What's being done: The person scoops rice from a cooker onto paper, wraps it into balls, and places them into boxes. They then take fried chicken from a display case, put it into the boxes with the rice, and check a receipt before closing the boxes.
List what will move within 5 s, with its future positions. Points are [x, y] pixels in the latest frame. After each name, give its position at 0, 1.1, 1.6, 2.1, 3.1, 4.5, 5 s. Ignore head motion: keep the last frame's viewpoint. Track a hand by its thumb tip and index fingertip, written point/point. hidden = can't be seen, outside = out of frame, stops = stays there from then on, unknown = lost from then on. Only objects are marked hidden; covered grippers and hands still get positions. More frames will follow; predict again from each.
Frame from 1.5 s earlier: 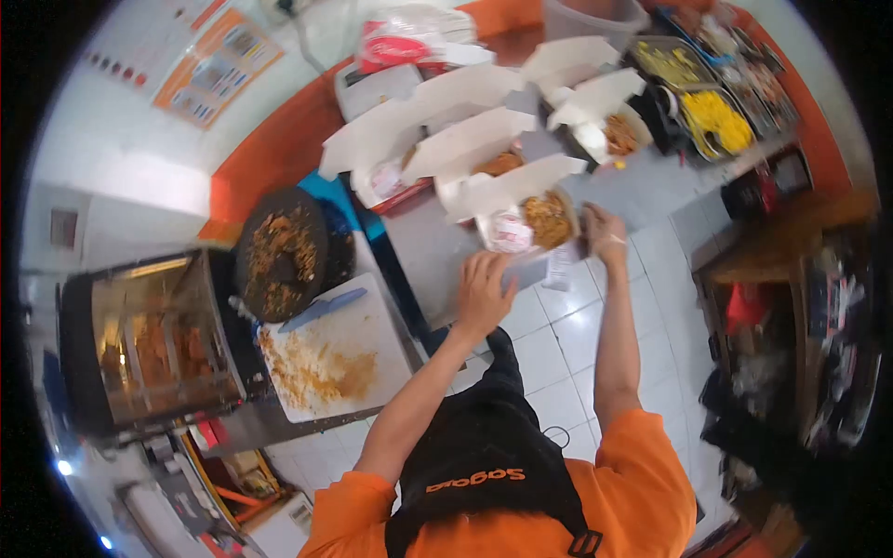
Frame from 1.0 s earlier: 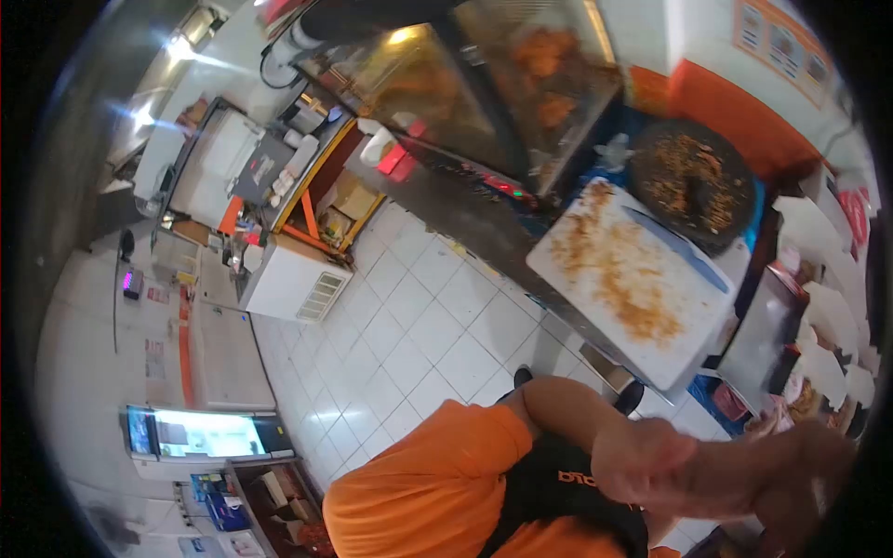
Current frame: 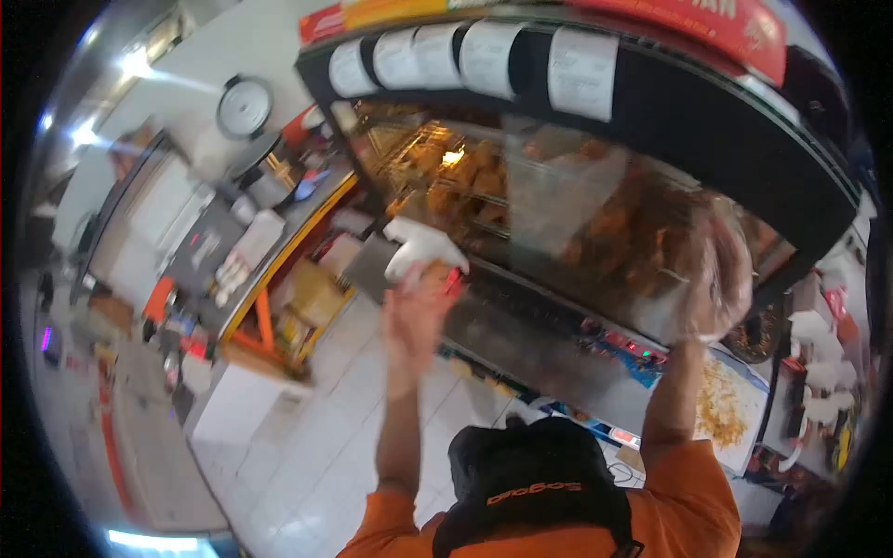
red takeaway box with white lid: [430, 268] [473, 293] [445, 273] stops
white printed order receipt: [582, 73] [653, 190] [543, 323] [443, 260] [346, 203] [365, 232] [364, 244]
fried chicken piece: [435, 275] [488, 298] [486, 306] [454, 262] [395, 183] [435, 208] [438, 198]
fried chicken piece: hidden [498, 213] [498, 213] [498, 213] hidden hidden [458, 201]
left hand: [382, 291]/[416, 260] [447, 269]/[448, 273] [447, 293]/[458, 299] [417, 255]/[438, 256] [324, 196]/[342, 190] [350, 222]/[363, 219] [351, 237]/[362, 234]
right hand: [702, 242]/[716, 218] [645, 217]/[669, 209] [550, 337]/[551, 338] [483, 288]/[480, 291] [382, 198]/[397, 167] [426, 192]/[450, 201] [466, 200]/[481, 194]

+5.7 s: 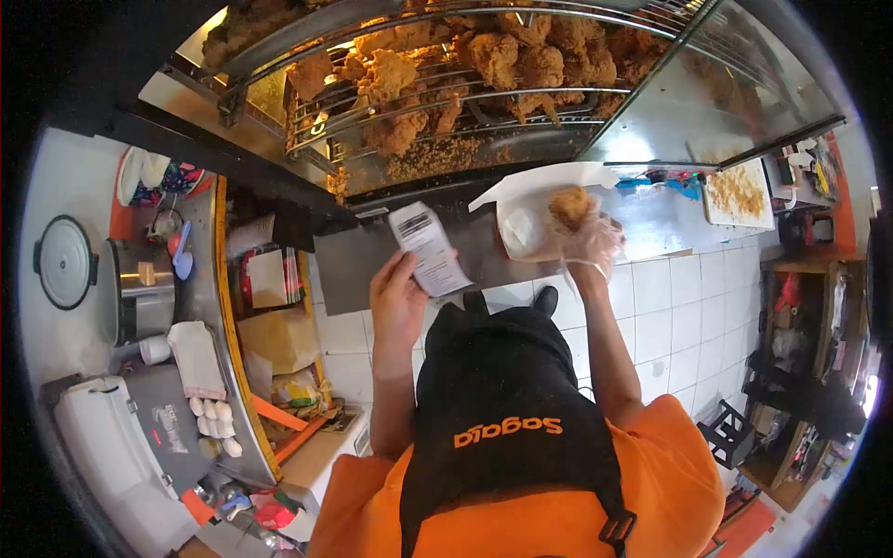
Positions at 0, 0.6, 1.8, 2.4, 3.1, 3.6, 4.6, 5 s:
red takeaway box with white lid: [544, 220] [560, 201] [707, 212] [762, 172] stops
white printed order receipt: [430, 250] [570, 241] [803, 253] [780, 201] hidden hidden hidden hidden
fried chicken piece: [569, 208] [617, 210] [725, 220] [769, 174] [764, 178] [764, 178] hidden hidden
left hand: [410, 256]/[425, 240] [546, 207]/[564, 200] [691, 212]/[681, 221] [752, 159]/[744, 162] [746, 255]/[735, 250] [746, 337]/[732, 320] unknown
right hand: [560, 226]/[598, 200] [586, 254]/[577, 243] [804, 266]/[799, 262] [784, 204]/[781, 204] [767, 184]/[766, 189] [785, 255]/[772, 231] unknown

